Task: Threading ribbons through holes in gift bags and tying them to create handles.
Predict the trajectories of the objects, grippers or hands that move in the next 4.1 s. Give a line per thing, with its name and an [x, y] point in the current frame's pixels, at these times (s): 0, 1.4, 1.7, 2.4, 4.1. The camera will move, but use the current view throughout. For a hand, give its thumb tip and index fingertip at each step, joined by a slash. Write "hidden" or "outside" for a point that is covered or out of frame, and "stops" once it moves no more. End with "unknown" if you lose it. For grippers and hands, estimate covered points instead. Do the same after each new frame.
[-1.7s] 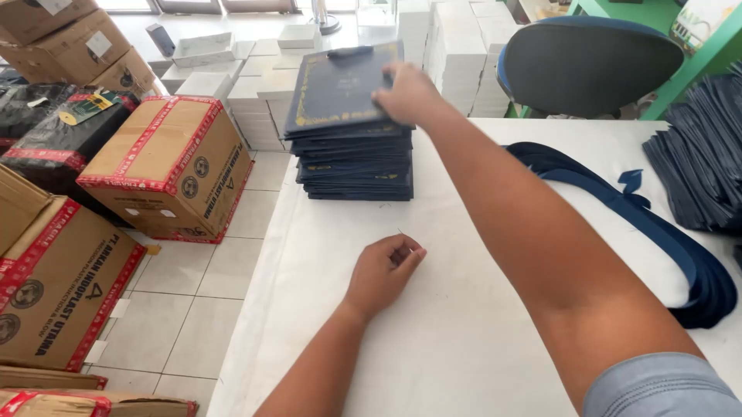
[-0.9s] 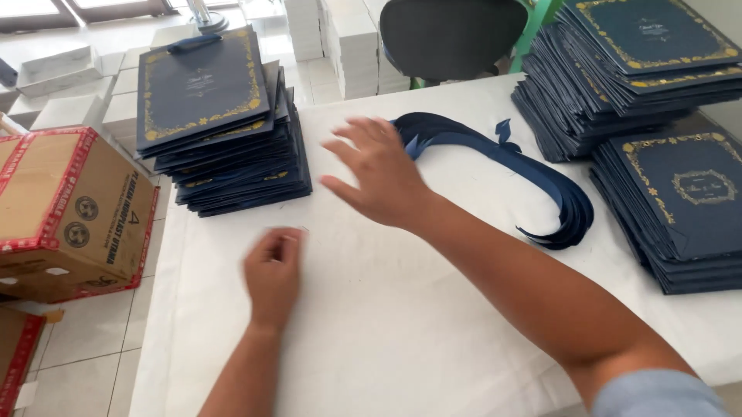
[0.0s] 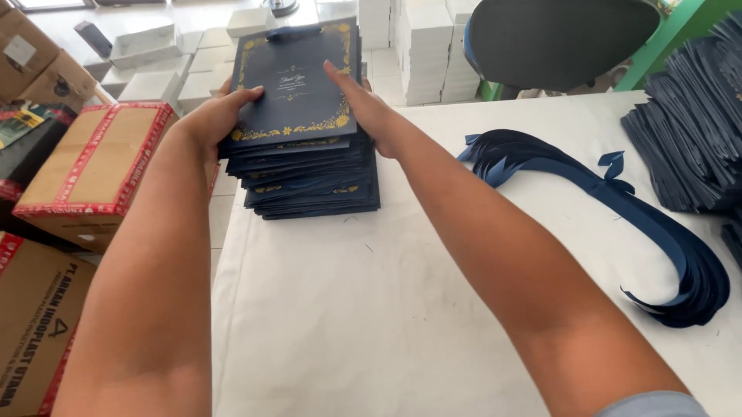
navy gift bag with gold floral border: outside outside outside [448, 367] [500, 371]
right hand: [325, 64]/[339, 72] [708, 252]/outside outside [638, 382]/outside outside

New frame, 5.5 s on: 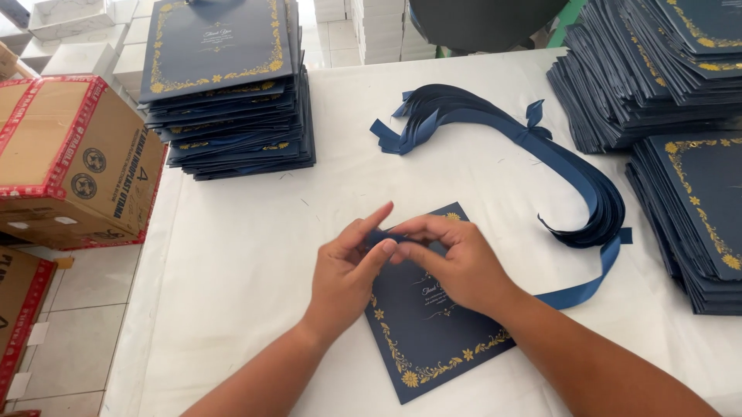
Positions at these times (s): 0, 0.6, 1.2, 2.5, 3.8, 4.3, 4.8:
navy gift bag with gold floral border: [431, 301] [431, 301] [431, 301] [431, 301] [431, 301] [433, 300] [421, 328]
blue satin ribbon: [545, 300] [554, 310] [558, 311] [557, 312] [555, 308] [568, 310] [592, 319]
left hand: [392, 241]/[388, 206] [391, 237]/[395, 231] [388, 236]/[388, 236] [392, 252]/[394, 246] [392, 250]/[396, 246] [409, 249]/[396, 212] [388, 269]/[376, 266]
right hand: [398, 248]/[392, 237] [401, 243]/[400, 246] [406, 240]/[403, 245] [401, 249]/[401, 251] [402, 250]/[407, 251] [417, 229]/[422, 229] [408, 249]/[415, 255]

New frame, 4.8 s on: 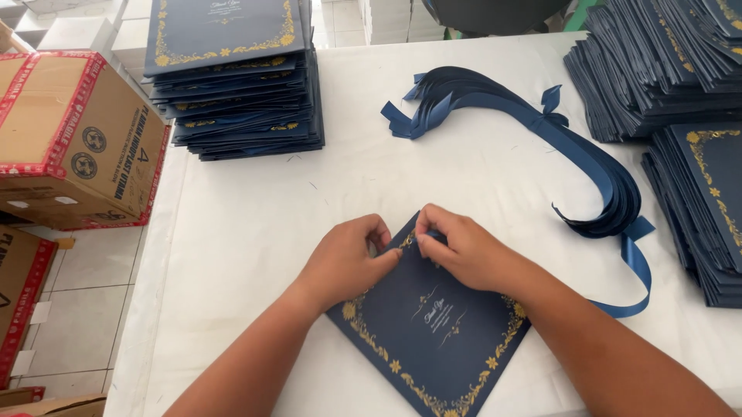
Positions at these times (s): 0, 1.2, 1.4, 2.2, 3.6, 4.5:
navy gift bag with gold floral border: [431, 315] [433, 311] [434, 312] [433, 317] [423, 343] [456, 342]
blue satin ribbon: [609, 309] [585, 300] [583, 300] [610, 301] [481, 282] [418, 208]
left hand: [399, 255]/[387, 252] [401, 247]/[413, 211] [401, 247]/[412, 214] [409, 250]/[409, 197] [391, 247]/[391, 244] [418, 241]/[404, 243]
right hand: [419, 235]/[426, 242] [410, 239]/[419, 242] [410, 239]/[419, 241] [413, 225]/[409, 214] [421, 253]/[428, 250] [417, 245]/[414, 244]

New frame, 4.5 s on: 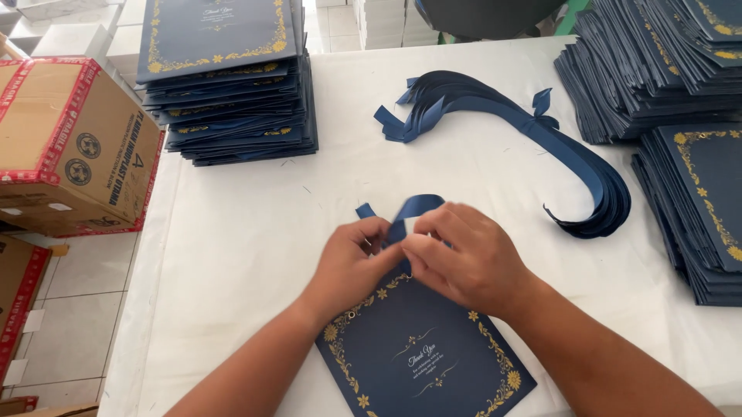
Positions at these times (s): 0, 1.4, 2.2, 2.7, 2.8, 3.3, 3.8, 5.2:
blue satin ribbon: [412, 212] [403, 239] [417, 240] [423, 247] [424, 247] [424, 265] [426, 233] [422, 272]
left hand: [412, 245]/[398, 247] [388, 237]/[398, 216] [390, 228]/[398, 235] [403, 243]/[404, 232] [403, 242]/[403, 231] [396, 238]/[396, 231] [391, 247]/[397, 244] [393, 236]/[398, 234]

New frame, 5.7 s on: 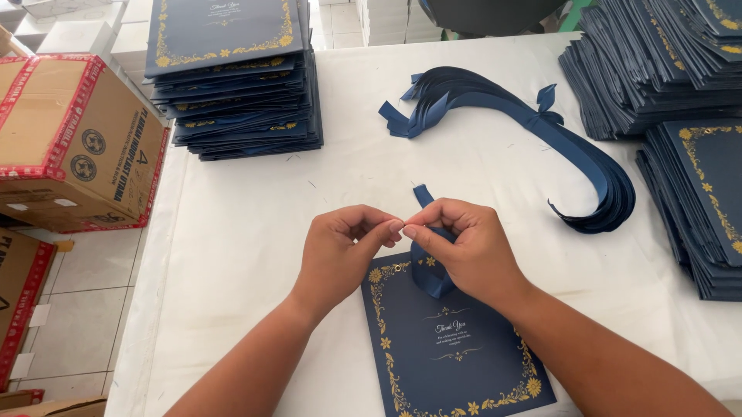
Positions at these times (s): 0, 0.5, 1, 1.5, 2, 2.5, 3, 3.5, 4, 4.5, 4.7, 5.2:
navy gift bag with gold floral border: [452, 335] [450, 334] [447, 332] [445, 331] [436, 321] [434, 319] [414, 340] stops
blue satin ribbon: [429, 266] [423, 234] [438, 230] [437, 232] [434, 223] [430, 227] [388, 269] [399, 280] [397, 279] [390, 270] stops
left hand: [400, 224]/[402, 227] [380, 274]/[383, 262] [385, 274]/[387, 268] [387, 267]/[389, 265] [378, 265]/[391, 261] [384, 276]/[389, 267] [330, 196]/[331, 168] [352, 245]/[338, 260] [350, 220]/[334, 237] [342, 235]/[333, 244] [347, 221]/[334, 229] [351, 227]/[339, 234]
right hand: [408, 225]/[406, 228] [416, 280]/[419, 282] [404, 271]/[411, 274] [399, 273]/[410, 278] [399, 273]/[406, 276] [389, 271]/[398, 265] [429, 225]/[407, 202] [430, 224]/[441, 231] [427, 205]/[455, 226] [419, 213]/[428, 214] [419, 212]/[435, 210] [418, 218]/[424, 216]

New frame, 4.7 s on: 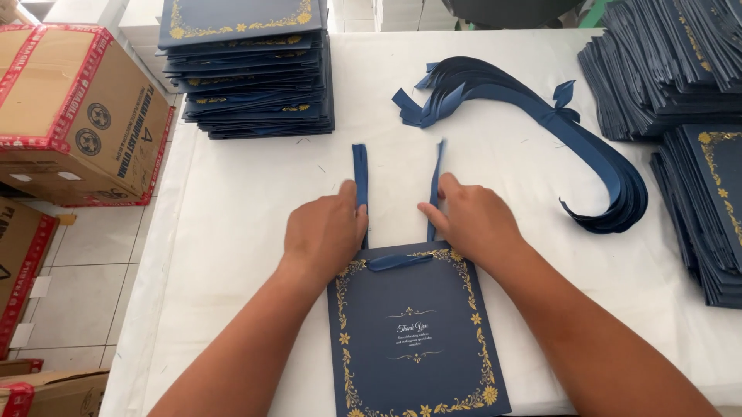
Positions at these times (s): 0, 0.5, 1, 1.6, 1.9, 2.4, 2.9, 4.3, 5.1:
blue satin ribbon: [398, 261] [397, 261] [389, 261] [405, 227] [409, 216] [400, 214] [416, 221] [399, 225] [381, 210]
left hand: [356, 207]/[342, 215] [360, 214]/[347, 220] [371, 199]/[367, 204] [399, 186]/[395, 178] [401, 199]/[398, 192] [400, 193]/[395, 190] [398, 189]/[398, 174] [390, 191]/[380, 195] [327, 158]/[318, 168]
right hand: [429, 203]/[445, 201] [427, 208]/[434, 207] [414, 205]/[408, 200] [422, 177]/[417, 190] [410, 189]/[427, 181] [404, 195]/[414, 192] [423, 184]/[418, 193] [406, 210]/[407, 204] [399, 218]/[402, 226]

